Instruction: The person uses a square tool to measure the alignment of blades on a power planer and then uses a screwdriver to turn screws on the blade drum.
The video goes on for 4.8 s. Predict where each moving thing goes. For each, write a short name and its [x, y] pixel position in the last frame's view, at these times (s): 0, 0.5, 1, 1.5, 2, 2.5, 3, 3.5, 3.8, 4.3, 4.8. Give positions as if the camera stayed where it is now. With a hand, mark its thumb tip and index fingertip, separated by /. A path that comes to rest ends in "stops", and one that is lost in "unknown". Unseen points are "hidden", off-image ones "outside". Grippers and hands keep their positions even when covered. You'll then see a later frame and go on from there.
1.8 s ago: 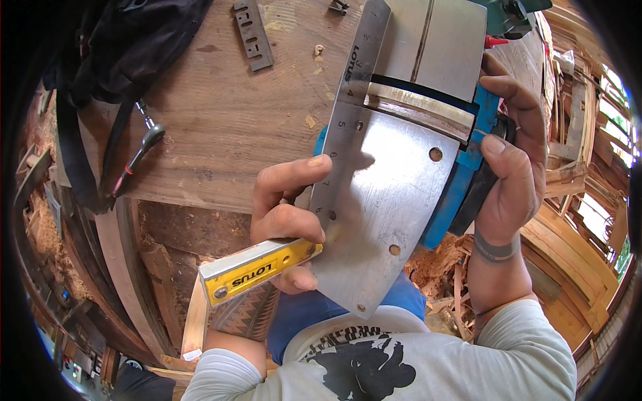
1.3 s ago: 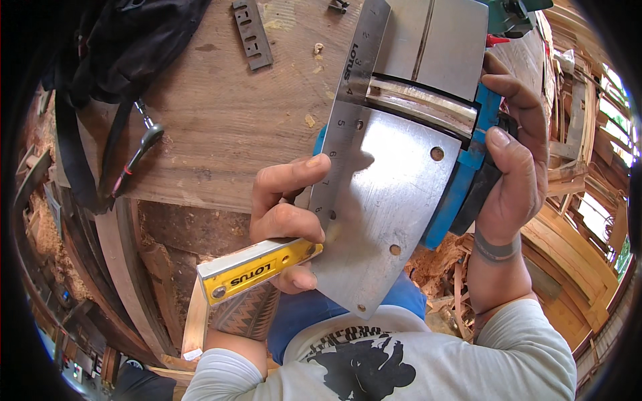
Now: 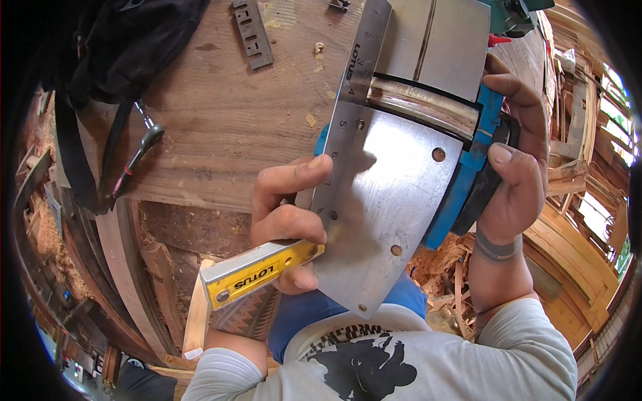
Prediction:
steel try square with yellow handle: [327, 185] [326, 184] [327, 184] [325, 183] [326, 184] [357, 300] hidden outside outside outside [211, 32]
blue power planer with metal sole: [408, 150] [408, 149] [409, 150] [407, 149] [408, 150] [395, 163] [382, 148] [403, 149] [413, 143] [421, 136] [423, 134]
left hand: [306, 299]/[318, 240] [308, 292]/[318, 240] [311, 287]/[317, 241] [306, 293]/[315, 243] [303, 291]/[319, 241] [409, 320]/[412, 248] [484, 239]/[466, 118] [478, 182]/[465, 115] [482, 174]/[464, 109] [496, 173]/[474, 110] [491, 186]/[473, 127]
right hand: [507, 149]/[490, 74] [504, 145]/[491, 74] [504, 145]/[491, 74] [504, 141]/[491, 73] [508, 143]/[490, 75] [494, 120]/[584, 76] unknown

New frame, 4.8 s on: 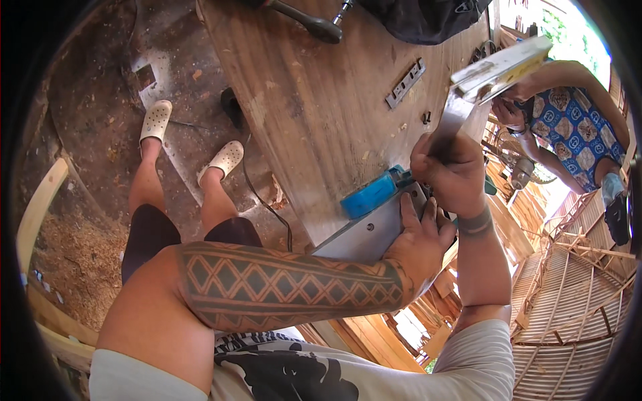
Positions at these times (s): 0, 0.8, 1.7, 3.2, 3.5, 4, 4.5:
steel try square with yellow handle: [458, 108] [509, 128] [544, 148] [391, 199] [386, 199] [378, 205] [372, 207]
blue power planer with metal sole: [398, 211] [399, 210] [392, 215] [406, 220] [409, 222] stops
left hand: [421, 256]/[430, 225] [425, 256]/[436, 225] [419, 255]/[437, 225] [368, 237]/[359, 220] [361, 243]/[355, 225] [360, 263]/[349, 233] [352, 274]/[345, 236]
right hand: [416, 160]/[428, 155] [430, 162]/[439, 163] [460, 162]/[468, 163] [439, 246]/[451, 216] [440, 249]/[453, 217] [446, 243]/[453, 216] [443, 250]/[451, 214]

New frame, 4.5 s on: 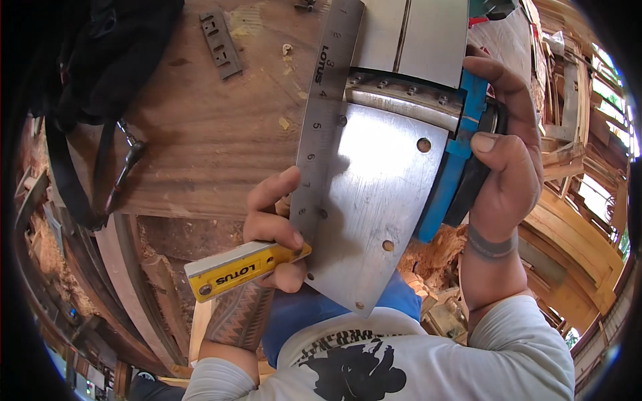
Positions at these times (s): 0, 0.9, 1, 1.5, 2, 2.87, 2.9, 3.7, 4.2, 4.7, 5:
left hand: [288, 295]/[294, 243] [317, 252]/[304, 242] [317, 251]/[304, 241] [314, 246]/[303, 239] [318, 248]/[306, 238] [319, 249]/[305, 239] [319, 248]/[304, 239] [321, 246]/[304, 238] [318, 240]/[303, 237] stops
right hand: [494, 146]/[470, 64] [509, 167]/[477, 53] [500, 152]/[471, 59] [492, 143]/[469, 60] [489, 138]/[472, 61] [493, 120]/[471, 62] [493, 120]/[471, 61] [505, 134]/[471, 51] [501, 124]/[475, 55] [508, 128]/[479, 56] [499, 109]/[478, 62]

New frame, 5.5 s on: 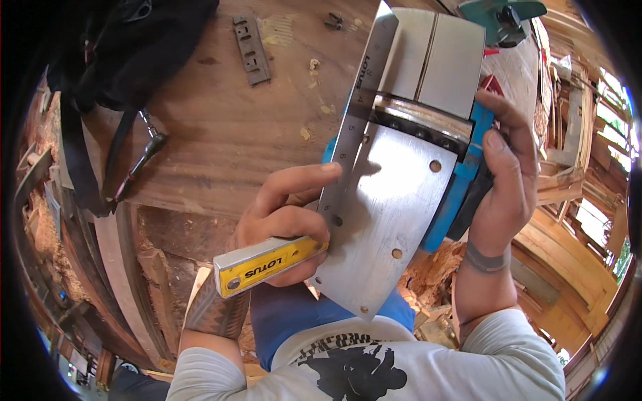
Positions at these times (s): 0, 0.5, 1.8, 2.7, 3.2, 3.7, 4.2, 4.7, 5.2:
steel try square with yellow handle: [335, 188] [271, 140] [302, 155] [328, 112] [323, 113] [277, 107] [252, 170] [329, 199] [332, 192]
blue power planer with metal sole: [407, 163] [401, 161] [393, 166] [394, 161] [391, 165] [403, 159] [399, 163] stops
black-handled screwdriver: hidden hidden [570, 107] [376, 14] [377, 10] [505, 135] hidden hidden hidden
left hand: [330, 239]/[323, 237] [274, 192]/[276, 167] [345, 147]/[314, 129] [362, 154]/[342, 149] [363, 159]/[340, 155] [318, 183]/[297, 141] [290, 272]/[275, 205] [319, 294]/[329, 251] [314, 281]/[326, 250]
right hand: [495, 141]/[481, 99] [493, 144]/[483, 99] [551, 104]/[553, 78] [350, 56]/[342, 26] [354, 47]/[342, 15] [506, 117]/[506, 115] [496, 145]/[496, 111] [500, 142]/[487, 110] [493, 153]/[489, 122]

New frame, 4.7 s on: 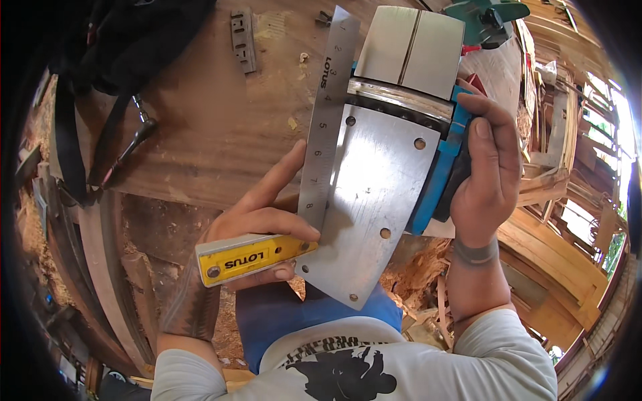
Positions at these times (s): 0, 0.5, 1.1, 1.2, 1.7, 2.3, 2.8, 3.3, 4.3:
left hand: [305, 280]/[315, 236] [300, 267]/[312, 233] [305, 267]/[314, 227] [305, 267]/[314, 227] [304, 268]/[314, 231] [308, 270]/[315, 231] [308, 271]/[314, 231] stops
right hand: [480, 125]/[467, 96] [474, 137]/[469, 107] [479, 134]/[478, 88] [480, 135]/[472, 90] [475, 142]/[461, 96] [475, 147]/[460, 99] [474, 148]/[459, 99] [477, 140]/[467, 88] [474, 139]/[466, 87]

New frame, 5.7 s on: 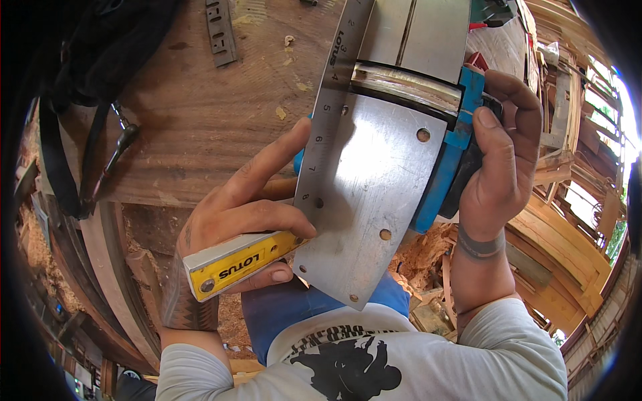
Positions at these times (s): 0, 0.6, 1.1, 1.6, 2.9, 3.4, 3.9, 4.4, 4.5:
steel try square with yellow handle: [313, 169] [316, 168] [317, 165] [316, 163] [273, 101] [277, 97] [266, 95] stops
left hand: [309, 280]/[309, 234] [311, 275]/[312, 232] [312, 281]/[313, 228] [311, 277]/[313, 224] [319, 199]/[306, 142] [333, 183]/[302, 144] [336, 173]/[310, 141] [338, 164]/[310, 139] [339, 166]/[311, 138]
right hand: [488, 115]/[493, 73] [488, 113]/[494, 77] [489, 110]/[492, 78] [489, 111]/[491, 78] [462, 125]/[471, 128] outside [316, 26]/outside [330, 28]/outside [327, 18]/outside

